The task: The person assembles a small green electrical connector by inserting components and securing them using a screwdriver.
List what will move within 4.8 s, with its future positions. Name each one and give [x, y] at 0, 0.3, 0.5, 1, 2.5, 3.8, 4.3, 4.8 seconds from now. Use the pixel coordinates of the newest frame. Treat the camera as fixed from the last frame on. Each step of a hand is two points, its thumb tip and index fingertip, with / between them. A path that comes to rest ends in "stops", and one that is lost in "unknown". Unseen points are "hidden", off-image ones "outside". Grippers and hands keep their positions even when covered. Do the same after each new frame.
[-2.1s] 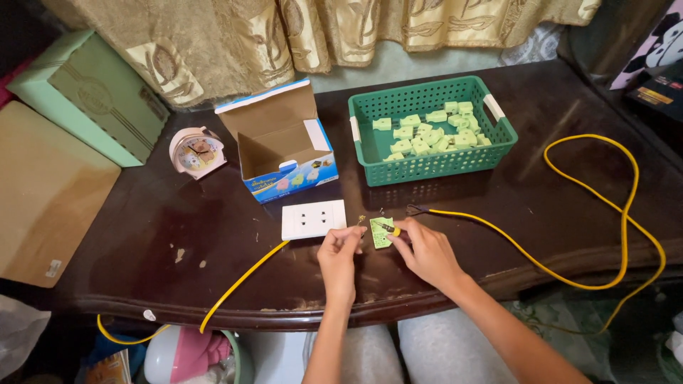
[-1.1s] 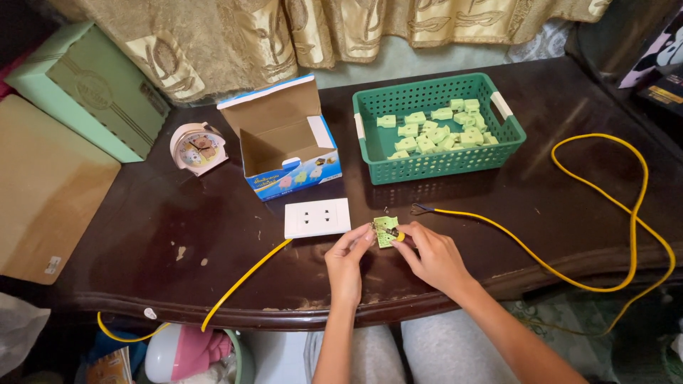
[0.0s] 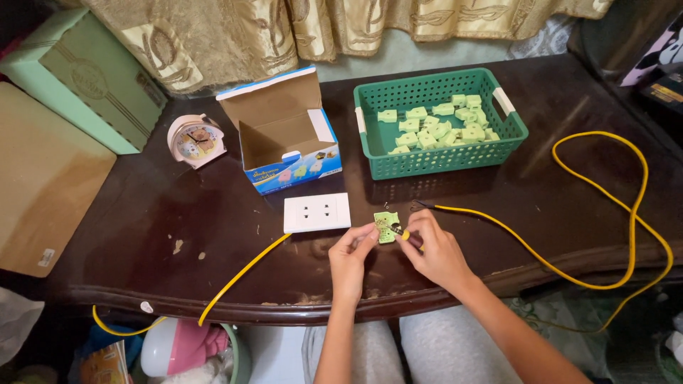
right hand: [402, 239]/[408, 230] [400, 235]/[404, 227] [399, 232]/[401, 220] [399, 239]/[400, 217] [408, 240]/[414, 233] [404, 234]/[406, 226] [405, 242]/[408, 226] [406, 239]/[412, 233]

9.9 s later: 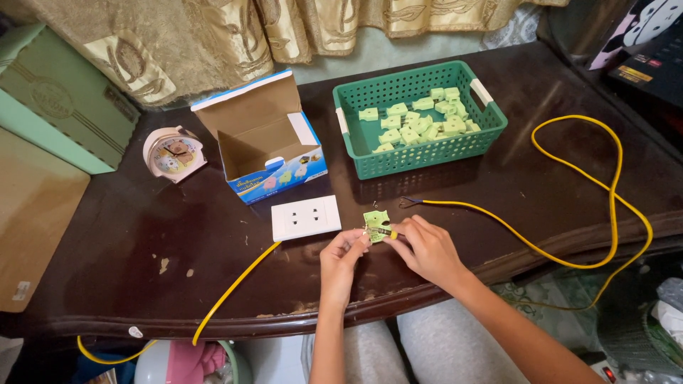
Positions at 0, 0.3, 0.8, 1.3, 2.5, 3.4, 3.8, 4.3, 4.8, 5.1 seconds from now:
brass plug prong: hidden hidden hidden hidden [354, 233] [354, 216] [355, 220] [356, 221] [360, 224] [361, 224]
left hand: [368, 238]/[368, 231] [367, 237]/[367, 230] [367, 237]/[367, 231] [366, 235]/[365, 227] [346, 235]/[343, 241] [349, 224]/[346, 216] [349, 227]/[350, 218] stops
right hand: [388, 237]/[394, 231] [386, 239]/[391, 232] [387, 239]/[392, 236] [392, 227]/[399, 223] [387, 235]/[393, 217] [383, 236]/[385, 219] [382, 237]/[383, 226] stops

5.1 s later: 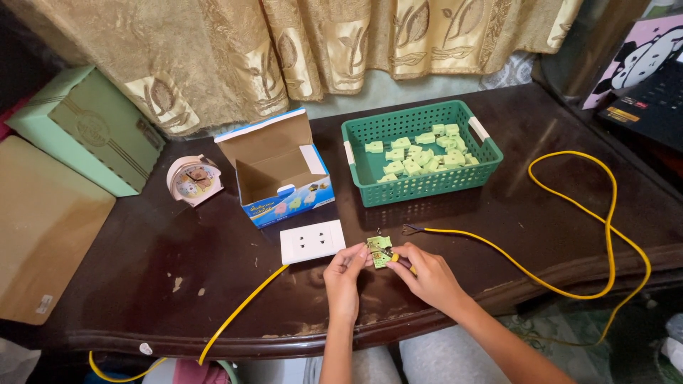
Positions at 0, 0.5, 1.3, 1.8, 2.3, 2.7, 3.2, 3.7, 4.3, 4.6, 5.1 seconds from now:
right hand: [391, 266]/[395, 253] [391, 266]/[396, 254] [393, 264]/[402, 255] [393, 255]/[391, 243] [392, 263]/[399, 253] [391, 260]/[398, 250] [393, 255]/[391, 244] [393, 264]/[399, 251] [392, 254]/[389, 239] [388, 264]/[389, 237] [391, 256]/[395, 245]

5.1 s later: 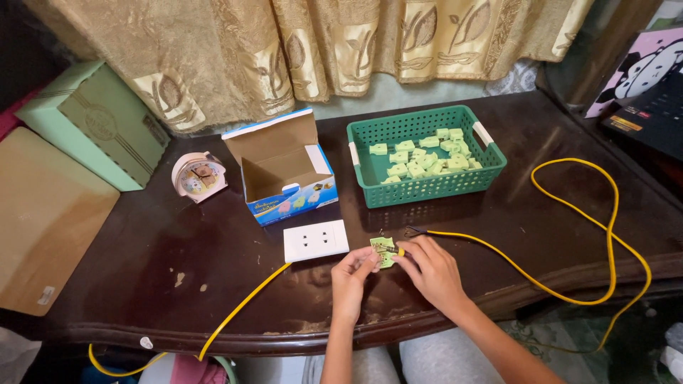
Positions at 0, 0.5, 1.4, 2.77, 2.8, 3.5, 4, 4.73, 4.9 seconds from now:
small black and yellow screwdriver: [400, 252] [402, 257] [402, 259] [405, 259] [404, 259] [412, 250] [416, 245] [415, 244] [448, 267]
left hand: [376, 256]/[377, 251] [378, 257]/[378, 252] [379, 258]/[380, 252] [382, 260]/[383, 253] [382, 260]/[383, 253] [376, 260]/[377, 251] [372, 270]/[383, 264] [378, 270]/[378, 265] [376, 269]/[375, 269]
right hand: [396, 256]/[399, 246] [393, 264]/[396, 236] [404, 256]/[405, 246] [398, 265]/[409, 259] [399, 265]/[408, 257] [406, 255]/[414, 250] [410, 249]/[421, 245] [405, 243]/[413, 233] [385, 245]/[386, 232]

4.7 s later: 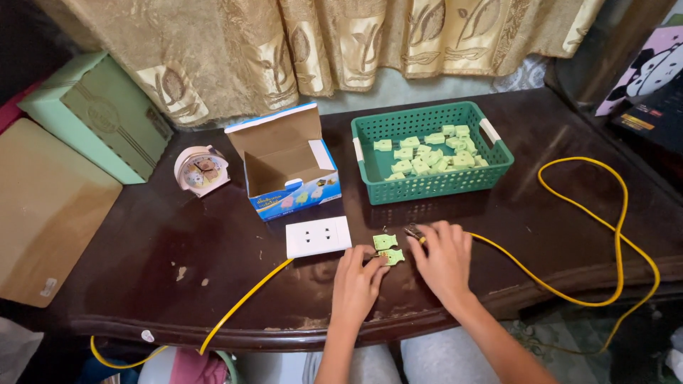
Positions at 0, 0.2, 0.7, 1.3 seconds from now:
small black and yellow screwdriver: [422, 240] [455, 263] stops
light green plug casing half: [384, 241] [384, 241] [393, 249] [397, 254]
left hand: [383, 265]/[383, 261] [381, 264]/[380, 264] [384, 269]/[382, 259] [370, 254]/[365, 238]
right hand: [411, 238]/[419, 228] [390, 240]/[392, 228] [388, 250]/[392, 247] [392, 266]/[392, 253]

